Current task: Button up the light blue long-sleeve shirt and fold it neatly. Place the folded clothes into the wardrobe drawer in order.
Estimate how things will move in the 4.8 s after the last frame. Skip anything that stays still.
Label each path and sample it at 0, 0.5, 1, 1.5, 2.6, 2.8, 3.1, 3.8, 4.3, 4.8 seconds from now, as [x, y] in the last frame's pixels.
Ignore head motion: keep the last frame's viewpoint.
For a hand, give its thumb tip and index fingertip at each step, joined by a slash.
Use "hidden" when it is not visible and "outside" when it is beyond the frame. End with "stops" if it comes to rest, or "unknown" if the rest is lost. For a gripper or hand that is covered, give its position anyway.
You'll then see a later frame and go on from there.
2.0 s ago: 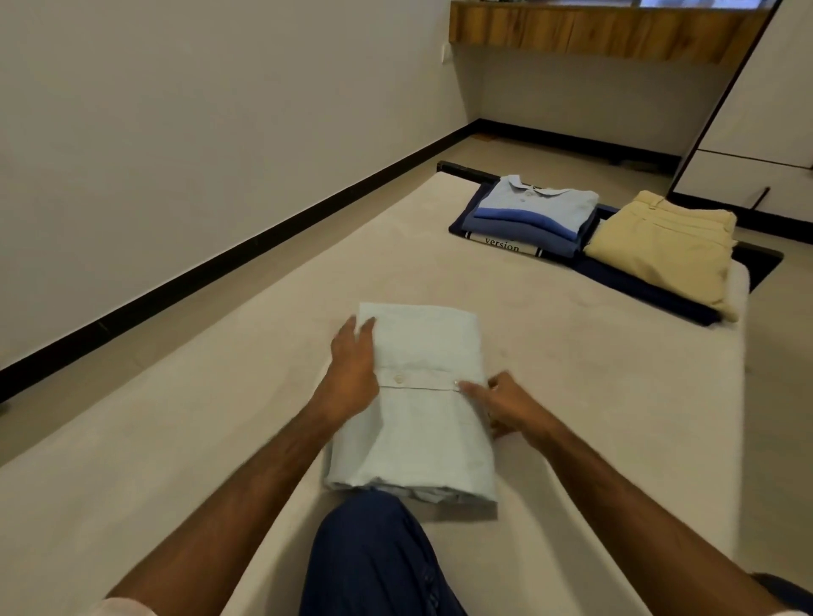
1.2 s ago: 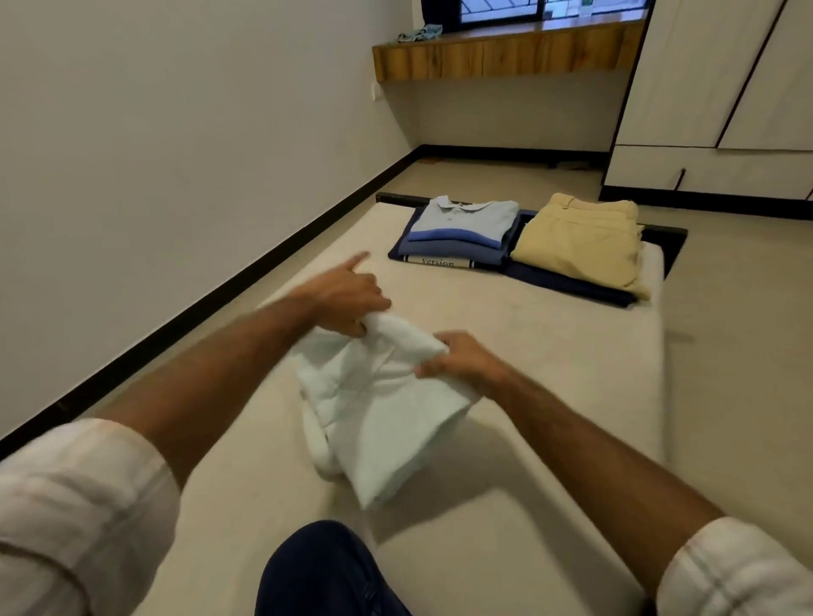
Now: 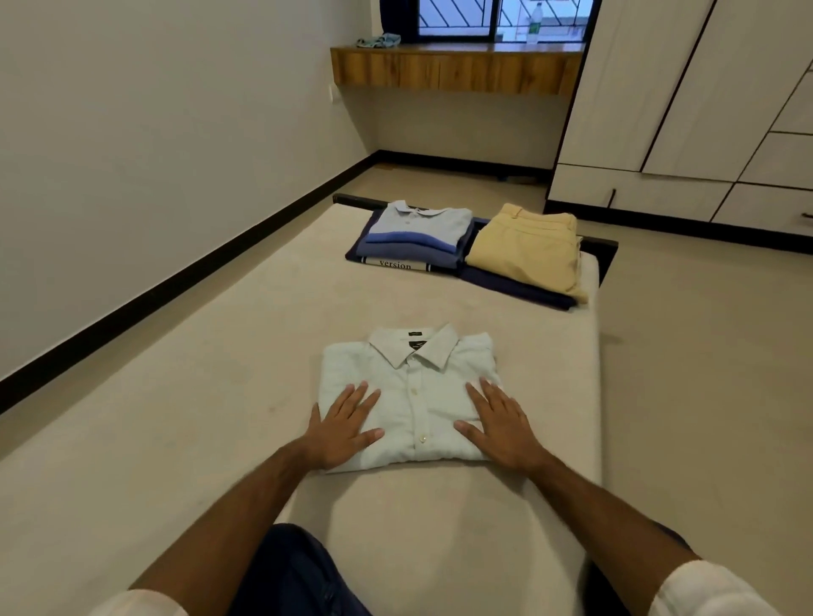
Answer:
light blue button-up shirt: [410, 400] [414, 401] [385, 296] [384, 300] [368, 289] stops
left hand: [386, 431]/[373, 389] [367, 373]/[354, 386] [356, 260]/[336, 255] [372, 306]/[366, 293] [598, 26]/[551, 39] outside/[585, 16] outside outside outside outside
right hand: [457, 418]/[477, 385] [456, 369]/[460, 367] [431, 294]/[443, 286] [406, 302]/[431, 289] [618, 37]/[610, 27] [648, 12]/[638, 2] outside outside outside outside

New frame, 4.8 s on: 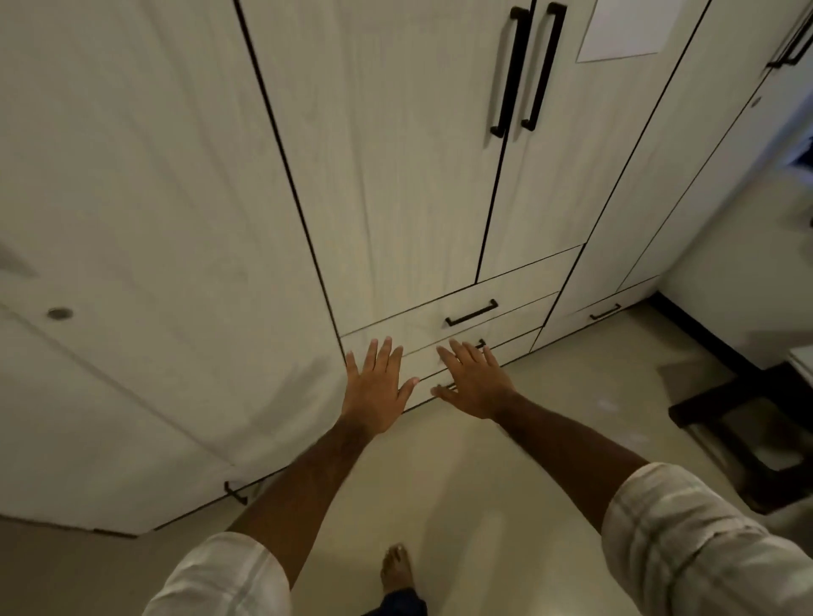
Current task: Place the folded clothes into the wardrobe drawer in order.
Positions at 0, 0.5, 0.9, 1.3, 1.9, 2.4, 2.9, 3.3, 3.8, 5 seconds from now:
white wardrobe drawer: [467, 309] [467, 309] [472, 309] [489, 314] [511, 341] [507, 334] stops
left hand: [417, 369]/[399, 342] [445, 320]/[429, 300] [447, 332]/[432, 305] [455, 332]/[453, 330] [495, 396]/[481, 398] [472, 366]/[444, 358] [345, 427]/[298, 414] outside outside outside
right hand: [433, 379]/[445, 340] [464, 322]/[464, 302] [463, 328]/[463, 315] [489, 347]/[485, 340] [535, 377]/[535, 374] [497, 350]/[479, 340] [361, 415]/[330, 375] outside outside outside

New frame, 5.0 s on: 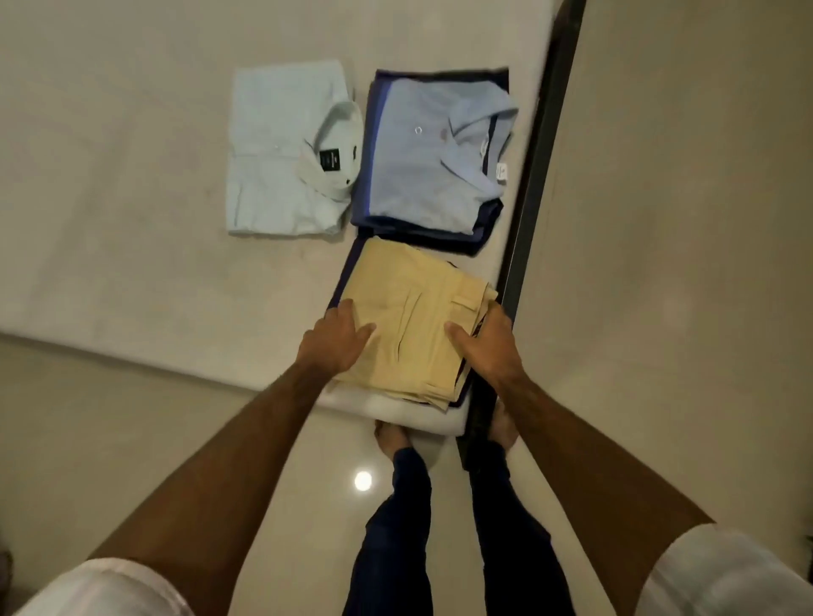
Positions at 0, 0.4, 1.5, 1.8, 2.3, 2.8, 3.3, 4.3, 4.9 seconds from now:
stack of folded khaki and navy trousers: [409, 320] [404, 320] [403, 372] [392, 403] [624, 530] hidden hidden outside outside
left hand: [373, 324]/[348, 305] [375, 310]/[345, 300] [371, 363]/[354, 366] [359, 403]/[340, 394] [345, 381]/[444, 406] unknown
right hand: [440, 324]/[476, 311] [441, 322]/[470, 319] [445, 379]/[415, 385] [438, 396]/[440, 403] outside/[745, 559] unknown

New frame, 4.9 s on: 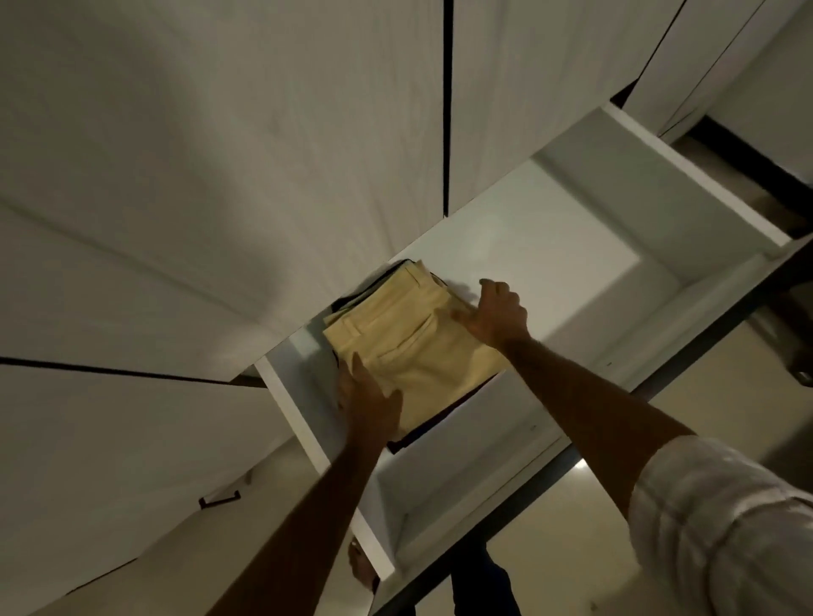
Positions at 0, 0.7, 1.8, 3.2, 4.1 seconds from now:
stack of folded khaki and navy trousers: [409, 349] [369, 328] [378, 343] outside hidden
left hand: [399, 390]/[355, 357] [381, 410]/[365, 343] [391, 422]/[373, 365] outside unknown
right hand: [445, 312]/[484, 288] [403, 319]/[436, 312] [440, 414]/[462, 348] outside unknown

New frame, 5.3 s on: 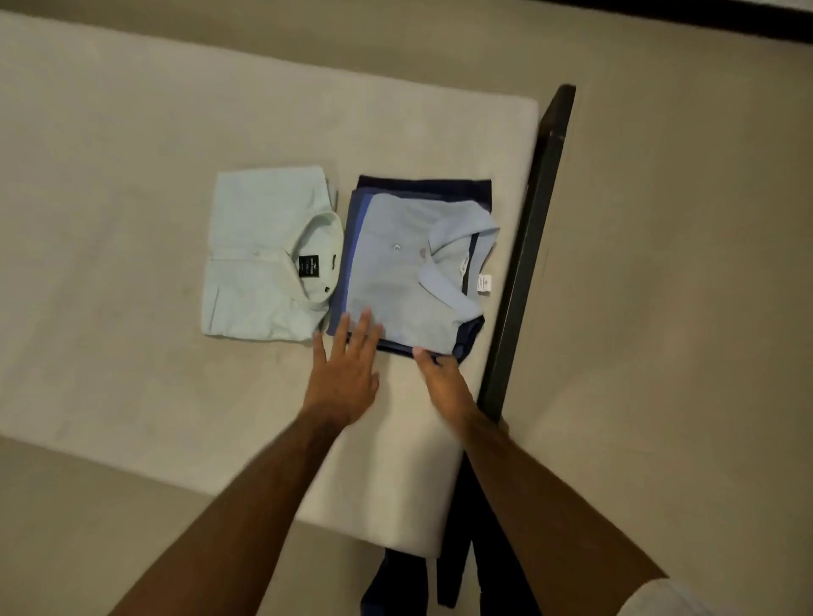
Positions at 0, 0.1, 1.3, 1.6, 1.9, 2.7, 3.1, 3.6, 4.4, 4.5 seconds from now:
stack of folded blue polo shirts: [413, 267] [413, 267] [479, 339] [487, 338] [485, 337] [547, 595] outside hidden hidden hidden
left hand: [374, 366]/[372, 315] [373, 352]/[377, 301] [375, 324]/[367, 317] [435, 310]/[397, 288] [452, 314]/[411, 293] [466, 545]/[450, 451] outside unknown
right hand: [412, 342]/[424, 349] [415, 344]/[414, 359] [535, 361]/[534, 350] [541, 355]/[547, 342] [537, 363]/[544, 346] outside/[694, 594] outside unknown

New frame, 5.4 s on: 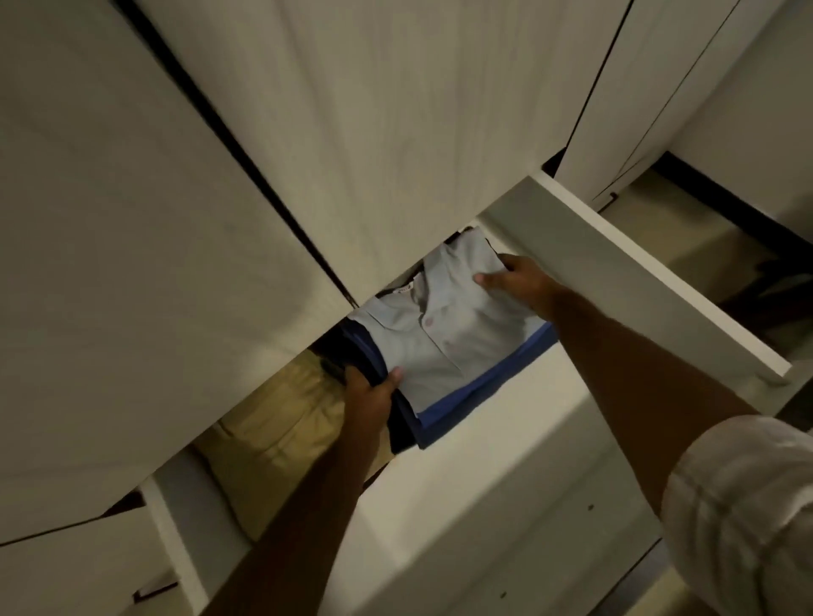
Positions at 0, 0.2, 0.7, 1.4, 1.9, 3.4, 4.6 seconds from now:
stack of folded blue polo shirts: [438, 330] [436, 310] [431, 304] [420, 327] [315, 542] hidden hidden
left hand: [403, 365]/[364, 357] [396, 361]/[346, 348] [434, 367]/[405, 335] [412, 435]/[387, 384] outside unknown
right hand: [471, 277]/[478, 267] [455, 266]/[471, 249] [447, 273]/[458, 263] [438, 384]/[454, 332] outside unknown

